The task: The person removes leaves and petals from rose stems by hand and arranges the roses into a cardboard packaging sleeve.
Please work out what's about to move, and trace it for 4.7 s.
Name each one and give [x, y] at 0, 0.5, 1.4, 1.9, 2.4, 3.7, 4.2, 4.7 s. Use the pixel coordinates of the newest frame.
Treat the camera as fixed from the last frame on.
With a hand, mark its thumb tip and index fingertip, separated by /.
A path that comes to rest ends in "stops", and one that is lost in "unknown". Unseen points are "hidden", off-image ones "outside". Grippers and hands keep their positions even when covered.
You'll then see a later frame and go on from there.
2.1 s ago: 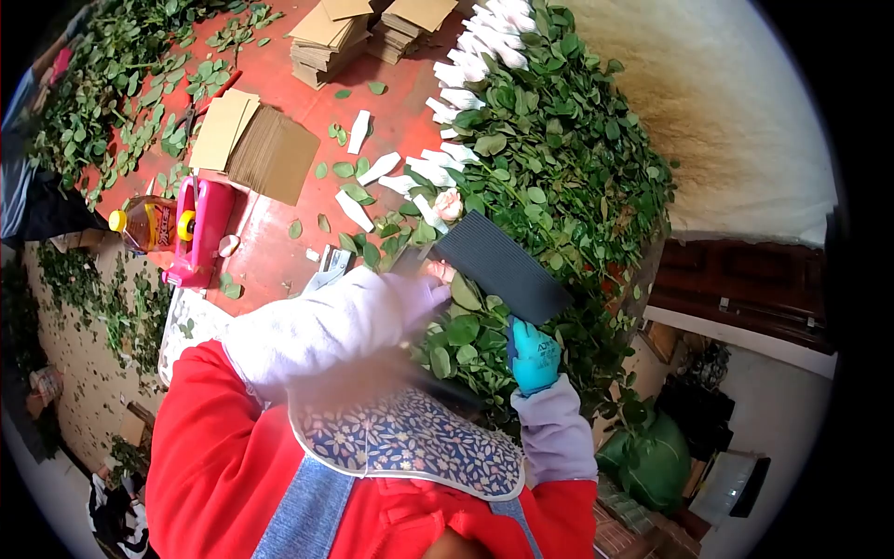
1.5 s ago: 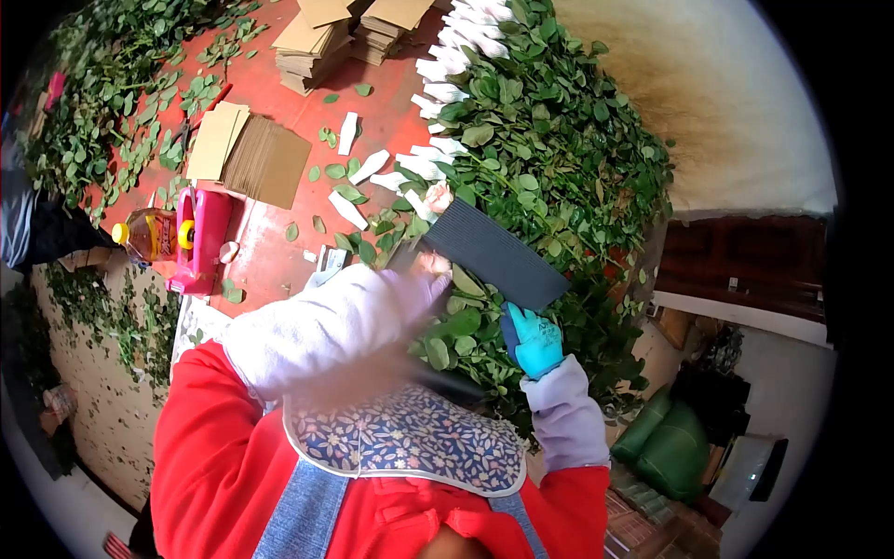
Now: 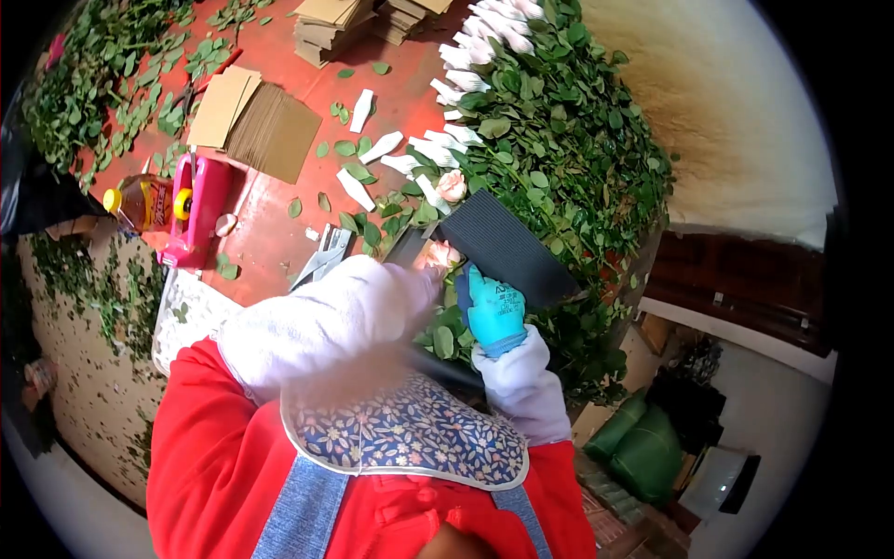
black corrugated packaging sleeve: [478, 291] [478, 291] [478, 291] [478, 291] [478, 291] [421, 314] [453, 266] [462, 294]
leafy pink rose: [439, 257] [438, 255] [429, 279] [420, 281] [420, 284] [416, 253] hidden hidden
left hand: [421, 300]/[433, 282] [434, 294]/[437, 274] [361, 256]/[372, 247] [395, 288]/[402, 273] [404, 304]/[409, 270] [401, 270]/[426, 257] [412, 272]/[421, 262] [409, 299]/[425, 293]
right hand: [469, 286]/[473, 271] [463, 282]/[469, 264] [462, 290]/[470, 271] [441, 294]/[443, 296] [433, 317]/[437, 316] [458, 387]/[470, 355] [521, 274]/[519, 265] [448, 297]/[459, 270]

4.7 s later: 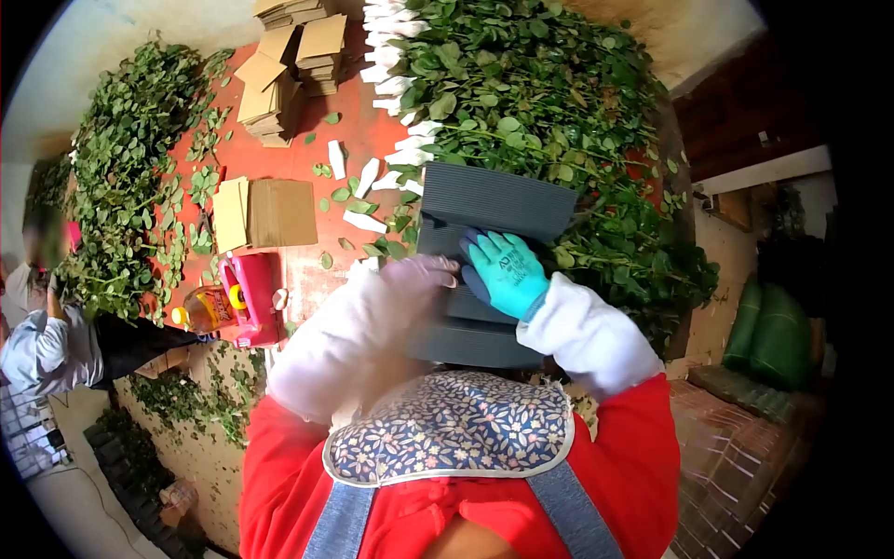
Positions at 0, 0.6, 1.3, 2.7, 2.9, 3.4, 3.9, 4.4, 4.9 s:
tan cardboard divider: hidden [266, 219] [471, 267] [457, 269] [464, 265] [476, 251] [467, 278] stops
leafy pink rose: [438, 177] [438, 177] [438, 177] [438, 177] [438, 177] [438, 177] [438, 177] [443, 185] [642, 48]
left hand: [434, 293]/[446, 280] [257, 219]/[253, 219] [452, 269]/[450, 261] [430, 275]/[421, 263] [440, 281]/[424, 257] [484, 316]/[483, 246] [459, 312]/[457, 251] [457, 309]/[459, 252] [465, 308]/[474, 259]
right hand: [473, 275]/[471, 245] [475, 286]/[474, 252] [506, 279]/[490, 252] [463, 310]/[466, 257] [467, 308]/[470, 256] [488, 295]/[479, 258] [611, 156]/[608, 141] [536, 209]/[529, 200] [682, 101]/[660, 80]

